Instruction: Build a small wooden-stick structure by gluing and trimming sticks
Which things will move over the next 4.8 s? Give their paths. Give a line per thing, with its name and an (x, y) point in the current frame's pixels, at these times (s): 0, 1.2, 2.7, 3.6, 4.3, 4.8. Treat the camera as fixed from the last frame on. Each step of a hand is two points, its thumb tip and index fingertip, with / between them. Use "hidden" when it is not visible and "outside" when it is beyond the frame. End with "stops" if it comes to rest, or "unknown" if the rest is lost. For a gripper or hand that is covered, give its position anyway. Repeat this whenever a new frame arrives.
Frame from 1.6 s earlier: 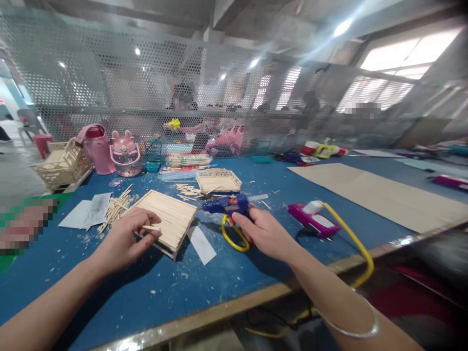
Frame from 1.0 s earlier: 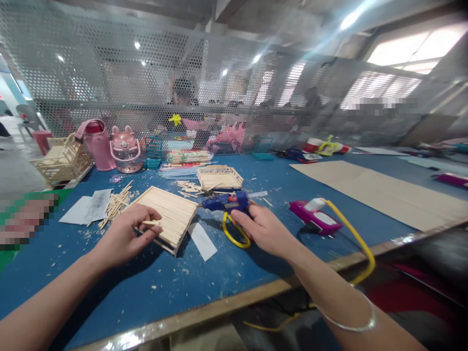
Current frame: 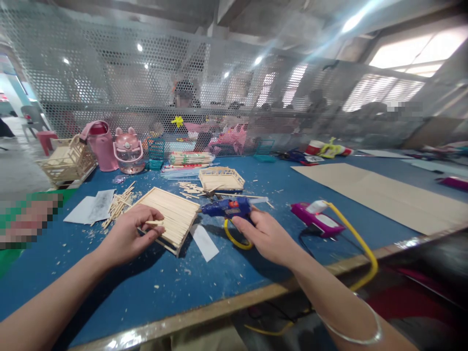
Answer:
blue hot glue gun: (229, 209) (226, 221) (222, 238) (226, 229) (225, 164) (223, 175)
thin wooden stick: (154, 223) (154, 223) (154, 222) (154, 222) (154, 223) (147, 214)
left hand: (162, 227)/(156, 231) (162, 227)/(149, 233) (162, 227)/(149, 234) (161, 227)/(151, 233) (162, 226)/(160, 226) (145, 211)/(150, 224)
right hand: (232, 215)/(237, 231) (229, 229)/(235, 244) (226, 247)/(232, 263) (228, 237)/(243, 259) (230, 170)/(227, 158) (232, 164)/(226, 159)

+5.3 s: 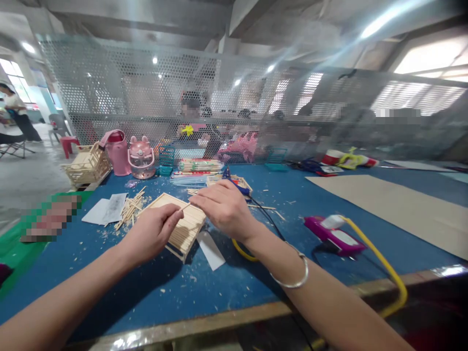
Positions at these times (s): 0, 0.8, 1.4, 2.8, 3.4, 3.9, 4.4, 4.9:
thin wooden stick: (186, 207) (207, 193) (182, 232) (188, 232) stops
left hand: (181, 212)/(180, 223) (157, 205)/(160, 191) (163, 218)/(157, 224) (168, 235)/(163, 241) (168, 230)/(162, 235) stops
right hand: (198, 203)/(189, 203) (216, 204)/(216, 210) (203, 224)/(202, 227) (210, 215)/(207, 213) (208, 224)/(208, 227) (209, 223)/(206, 227) (210, 223)/(206, 227) (212, 217)/(209, 209)

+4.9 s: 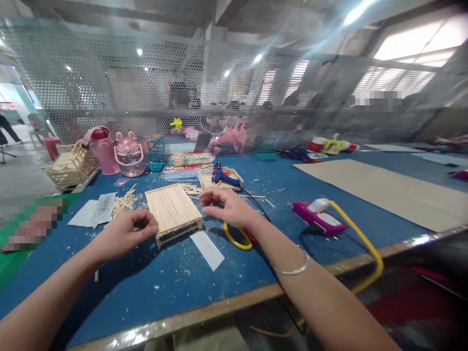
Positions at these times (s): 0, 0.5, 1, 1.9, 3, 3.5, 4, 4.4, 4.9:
square wooden-stick platform: (173, 211) (173, 211) (172, 210) (159, 210) (164, 211) (170, 223) (170, 224) (177, 227) (177, 227)
thin wooden stick: (180, 226) (180, 226) (180, 226) (180, 226) (180, 226) (180, 226) (180, 226) (180, 226) (187, 214)
left hand: (159, 227)/(153, 234) (155, 214)/(147, 220) (158, 213)/(158, 216) (170, 225)/(178, 223) (143, 206)/(130, 194) (144, 214)/(139, 219) (145, 207)/(142, 206) (189, 204)/(188, 200) (217, 190)/(212, 198)
right hand: (203, 209)/(200, 201) (208, 192)/(216, 199) (204, 194)/(207, 202) (190, 220)/(187, 220) (194, 226)/(199, 229) (207, 225)/(206, 225) (216, 209)/(210, 209) (218, 202)/(210, 179) (211, 205)/(216, 163)

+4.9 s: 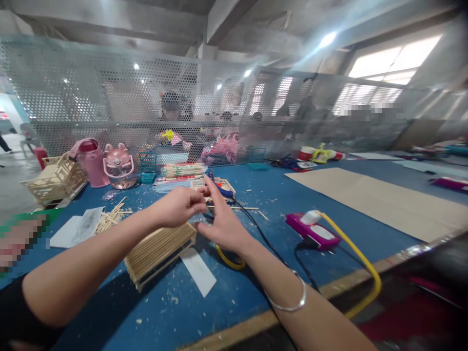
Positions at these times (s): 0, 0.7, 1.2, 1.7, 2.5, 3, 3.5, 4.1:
square wooden-stick platform: (159, 250) (156, 242) (158, 243) (157, 243) (156, 234) (156, 233) (152, 229) (155, 230)
left hand: (205, 204)/(200, 213) (167, 205)/(166, 207) (167, 206)/(169, 208) (165, 207)/(169, 208) (129, 219)/(125, 215) (131, 227)/(125, 212) (126, 223)/(121, 212) (146, 236)/(146, 220)
right hand: (200, 221)/(204, 176) (195, 230)/(198, 231) (193, 231)/(197, 233) (194, 231)/(198, 233) (196, 247)/(198, 244) (198, 209)/(207, 213) (194, 276)/(205, 261) (213, 274)/(216, 263)

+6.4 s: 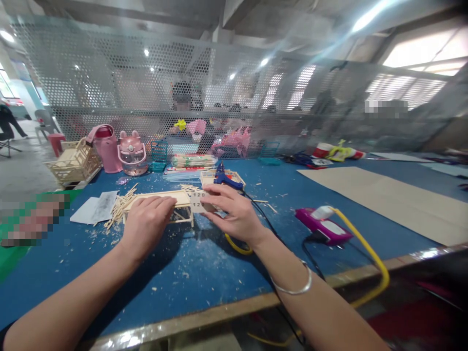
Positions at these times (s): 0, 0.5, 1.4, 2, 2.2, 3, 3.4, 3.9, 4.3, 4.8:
white paper card: (198, 201) (194, 204) (201, 224) (202, 233) (208, 204) (211, 202) (202, 224) (198, 224) (202, 227) (202, 225)
left hand: (172, 206)/(175, 204) (173, 206)/(175, 204) (172, 205)/(176, 201) (168, 203)/(173, 198) (167, 203)/(172, 197) (185, 222)/(187, 219) (189, 204)/(192, 206) (191, 207)/(193, 210) stops
right hand: (206, 209)/(197, 201) (206, 212)/(196, 210) (213, 227)/(201, 227) (216, 236)/(205, 238) (217, 210)/(211, 205) (211, 205)/(218, 203) (208, 224)/(207, 224) (199, 219)/(201, 221) stops

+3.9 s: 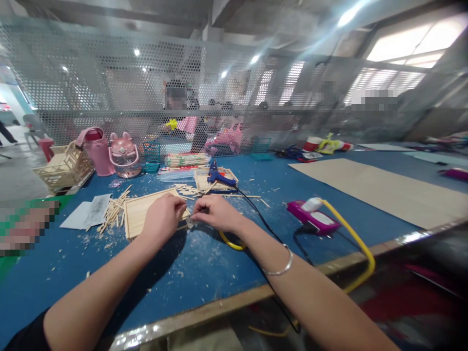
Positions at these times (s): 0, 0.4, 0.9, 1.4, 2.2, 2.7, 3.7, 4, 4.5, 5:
square wooden-stick platform: (152, 212) (152, 210) (151, 211) (152, 211) (151, 211) (152, 211) (151, 212) (155, 215) (157, 215) (168, 196)
white paper card: (192, 222) (195, 225) (195, 223) (195, 222) (196, 225) (197, 224) (199, 226) (206, 215) (208, 232) (218, 209)
left hand: (184, 205)/(186, 209) (184, 204)/(186, 207) (184, 205)/(184, 209) (184, 206)/(185, 210) (186, 206)/(188, 208) (185, 207)/(187, 209) (185, 207)/(187, 207) (140, 173)/(139, 169) (132, 199)/(132, 207) (134, 197)/(134, 191)
right hand: (192, 218)/(194, 219) (195, 221)/(196, 222) (194, 218)/(196, 219) (193, 215)/(196, 217) (193, 218)/(197, 220) (193, 217)/(197, 218) (194, 220)/(198, 220) (197, 206)/(207, 209) (191, 222)/(190, 218) (202, 188)/(204, 193)

